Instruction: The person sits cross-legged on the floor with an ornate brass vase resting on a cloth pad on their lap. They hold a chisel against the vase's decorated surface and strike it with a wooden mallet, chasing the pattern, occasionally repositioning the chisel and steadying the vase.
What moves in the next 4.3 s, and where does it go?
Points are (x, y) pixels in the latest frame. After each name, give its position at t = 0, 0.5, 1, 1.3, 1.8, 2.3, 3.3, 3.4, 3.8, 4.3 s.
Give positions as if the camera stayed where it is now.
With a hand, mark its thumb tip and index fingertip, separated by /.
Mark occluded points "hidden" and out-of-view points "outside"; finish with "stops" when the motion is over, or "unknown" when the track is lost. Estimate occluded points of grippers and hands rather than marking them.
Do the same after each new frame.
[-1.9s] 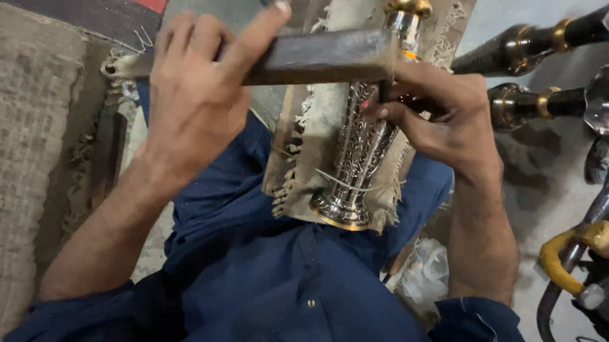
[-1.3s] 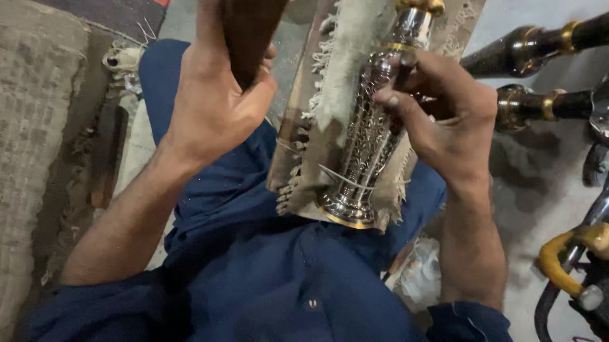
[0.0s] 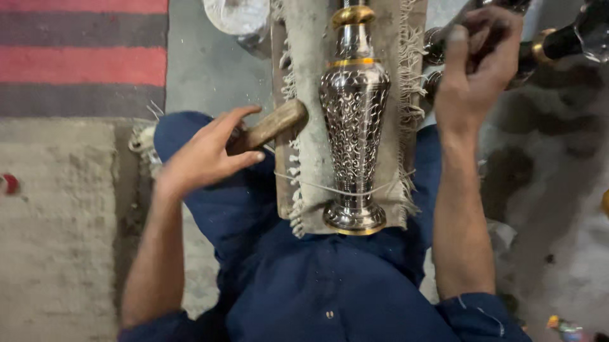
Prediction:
wooden mallet stick: (255, 136) (247, 145) (247, 145) (247, 145) (247, 145) (236, 143) (247, 118) (233, 128) (246, 125) (242, 115)
dark metal chisel: (476, 48) (447, 170) (466, 157) (446, 110) (380, 71) (334, 88) (348, 84) stops
left hand: (255, 154)/(253, 110) (394, 236)/(409, 224) (381, 241)/(389, 242) (386, 230)/(394, 225) (339, 207)/(341, 197) (249, 176)/(232, 154) (245, 159)/(224, 120) (247, 156)/(223, 118) (235, 148)/(227, 113) (232, 141)/(212, 101)
right hand: (448, 39)/(460, 48) (443, 171)/(442, 166) (463, 158)/(466, 147) (434, 116)/(447, 101) (383, 90)/(375, 53) (352, 97)/(322, 72) (361, 99)/(350, 70) (362, 98)/(352, 75) (360, 102)/(363, 82) (355, 102)/(358, 87)

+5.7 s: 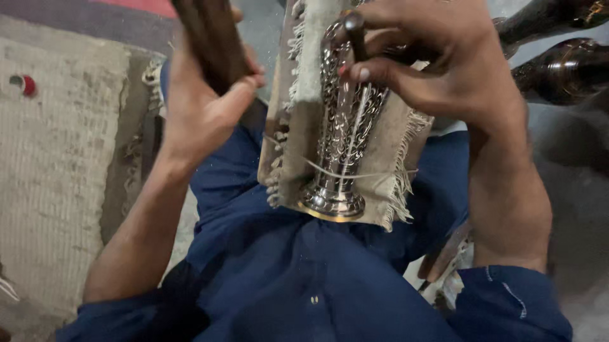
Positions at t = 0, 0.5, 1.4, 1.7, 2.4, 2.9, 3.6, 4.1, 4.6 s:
wooden mallet stick: (214, 48) (216, 37) (191, 47) (216, 38) (231, 35) (191, 24) (221, 31) (196, 19) (238, 36)
dark metal chisel: (358, 46) (389, 33) (367, 56) (367, 53) (367, 62) (368, 62) (382, 63) (456, 53) (389, 75)
left hand: (247, 78)/(224, 28) (194, 71)/(188, 8) (204, 75)/(193, 30) (199, 73)/(194, 31) (203, 60)/(197, 10) (195, 50)/(198, 2) (232, 62)/(221, 15) (223, 46)/outside (266, 82)/(256, 17)
right hand: (367, 71)/(360, 39) (373, 65)/(380, 19) (363, 79)/(371, 41) (362, 78)/(372, 42) (361, 85)/(364, 47) (364, 82)/(367, 44) (368, 80)/(380, 46) (428, 64)/(454, 34) (370, 86)/(395, 49)

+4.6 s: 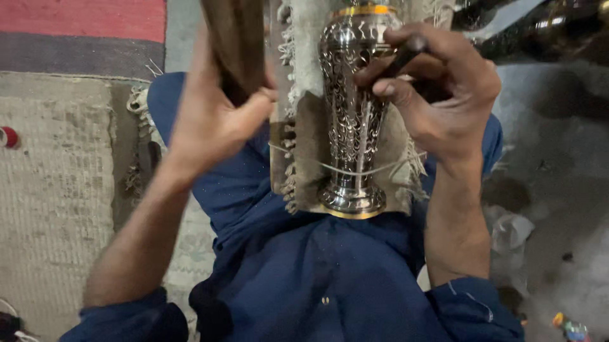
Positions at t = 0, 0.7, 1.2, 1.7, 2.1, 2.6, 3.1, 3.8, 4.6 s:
wooden mallet stick: (238, 52) (250, 8) (270, 4) (273, 7) outside outside outside (216, 22) outside
dark metal chisel: (396, 65) (390, 65) (388, 67) (383, 74) (383, 71) (395, 68) (389, 82) (431, 95) (394, 108)
left hand: (270, 91)/(250, 29) (217, 47)/outside (215, 22)/outside (217, 12)/outside (224, 6)/outside (201, 7)/outside outside (264, 96)/(253, 36) outside
right hand: (378, 78)/(400, 38) (373, 81)/(397, 41) (371, 82)/(392, 44) (371, 83)/(389, 44) (370, 87)/(388, 45) (377, 82)/(397, 48) (375, 90)/(398, 57) (407, 100)/(448, 73) (376, 100)/(408, 83)

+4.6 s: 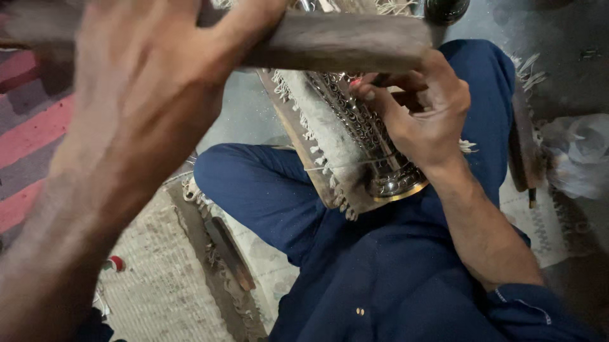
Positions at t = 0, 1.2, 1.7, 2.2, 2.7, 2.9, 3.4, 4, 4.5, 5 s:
wooden mallet stick: (228, 36) (231, 62) (208, 59) (236, 53) (231, 43) (240, 48) (211, 104) (249, 85) (270, 74) (227, 88)
dark metal chisel: (385, 81) (378, 73) (384, 66) (380, 70) (381, 66) (379, 70) (406, 64) (383, 80) (375, 90) (377, 75)
left hand: (209, 43)/(258, 2) (192, 93)/(197, 59) (187, 77)/(202, 55) (188, 71)/(202, 44) (192, 73)/(209, 53) (198, 71)/(222, 44) (267, 125)/(237, 86) (243, 111)/(227, 72) (203, 89)/(215, 74) (215, 105)/(214, 87)
right hand: (367, 83)/(386, 55) (366, 77)/(384, 46) (371, 82)/(386, 45) (367, 81)/(383, 45) (366, 81)/(387, 40) (370, 84)/(382, 43) (385, 78)/(405, 44) (371, 85)/(388, 66) (369, 81)/(378, 68) (369, 75)/(377, 61)

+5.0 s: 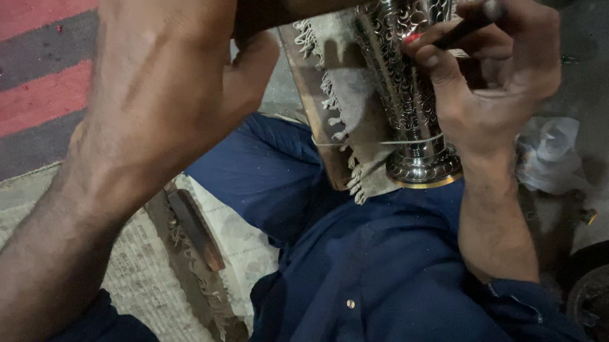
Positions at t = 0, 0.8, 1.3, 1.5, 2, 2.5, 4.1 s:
wooden mallet stick: (262, 13) (281, 3) outside outside outside (241, 44) outside
dark metal chisel: (457, 34) (451, 34) (446, 34) (443, 33) (432, 36) hidden outside
left hand: (238, 38)/(245, 8) (204, 16)/(234, 5) (211, 18)/outside (201, 20)/outside (211, 17)/outside (254, 103)/(238, 49) (285, 77)/outside
right hand: (437, 34)/(473, 13) (439, 43)/(472, 9) (431, 47)/(459, 13) (424, 50)/(459, 8) (414, 60)/(449, 19) (541, 3)/outside outside

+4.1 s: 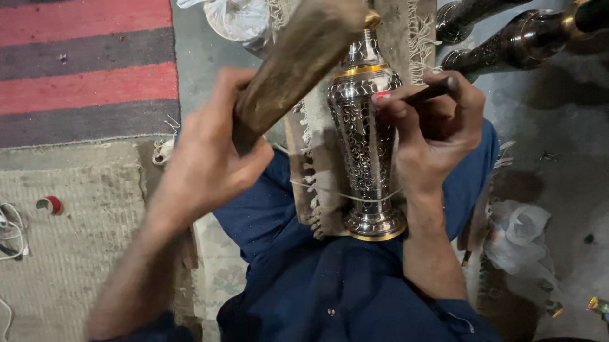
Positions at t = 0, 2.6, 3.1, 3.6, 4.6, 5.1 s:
wooden mallet stick: (276, 85) (318, 29) (300, 19) (284, 30) (254, 52) (226, 66)
dark metal chisel: (419, 97) (406, 99) (414, 93) (408, 92) (400, 90) (378, 87)
left hand: (262, 137)/(253, 82) (270, 52)/(273, 31) (252, 39)/(260, 2) unknown
right hand: (398, 96)/(430, 83) (396, 102)/(416, 81) (394, 96)/(424, 79) (403, 95)/(432, 64) (380, 94)/(405, 70) (377, 99)/(385, 65)

